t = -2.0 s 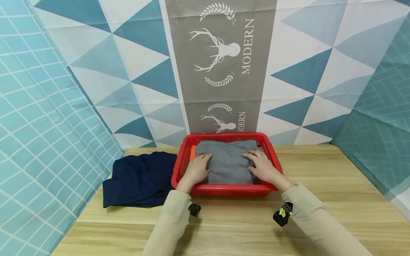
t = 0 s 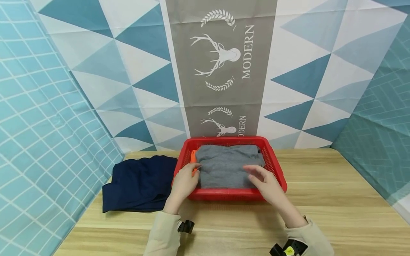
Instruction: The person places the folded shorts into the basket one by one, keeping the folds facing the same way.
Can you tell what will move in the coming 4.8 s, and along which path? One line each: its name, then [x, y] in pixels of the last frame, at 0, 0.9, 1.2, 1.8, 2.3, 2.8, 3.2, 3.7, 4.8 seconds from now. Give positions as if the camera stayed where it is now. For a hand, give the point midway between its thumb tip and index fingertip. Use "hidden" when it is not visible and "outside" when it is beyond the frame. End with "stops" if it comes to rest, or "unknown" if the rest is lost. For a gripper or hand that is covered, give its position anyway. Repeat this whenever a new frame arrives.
left hand: [196, 169] [177, 164] [172, 164] [166, 166] [152, 175] [146, 180] [135, 182] [122, 185] [121, 191]
right hand: [243, 174] [243, 182] [237, 188] [220, 203] [205, 210] [183, 216] [170, 214] [162, 206] [156, 204]

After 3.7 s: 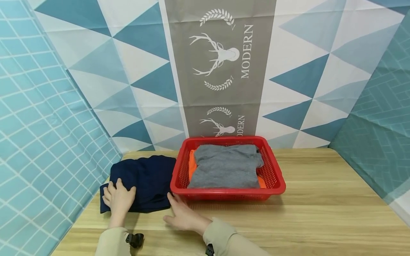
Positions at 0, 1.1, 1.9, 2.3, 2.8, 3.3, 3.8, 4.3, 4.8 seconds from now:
folded navy blue shorts: [140, 183] [143, 184] [143, 187] [145, 189] [143, 190] [139, 189] [132, 187] [136, 175] [145, 160]
left hand: [120, 185] [119, 191] [121, 192] [121, 186] [118, 180] [115, 176] [109, 169] [116, 158] [123, 142]
right hand: [160, 206] [154, 204] [157, 200] [158, 200] [156, 198] [148, 195] [139, 189] [148, 174] [158, 154]

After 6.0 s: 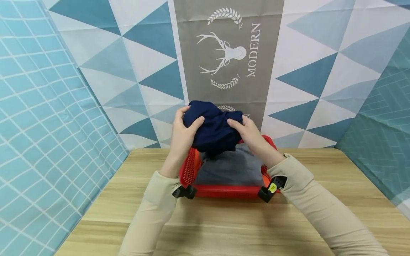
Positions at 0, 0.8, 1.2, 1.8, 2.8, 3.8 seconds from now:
folded navy blue shorts: [213, 127] [227, 136] [229, 149] [230, 159] [229, 160] [227, 161]
left hand: [193, 111] [208, 128] [206, 142] [211, 158] [216, 151] [211, 161]
right hand: [225, 120] [244, 127] [243, 146] [250, 169] [238, 151] [237, 162]

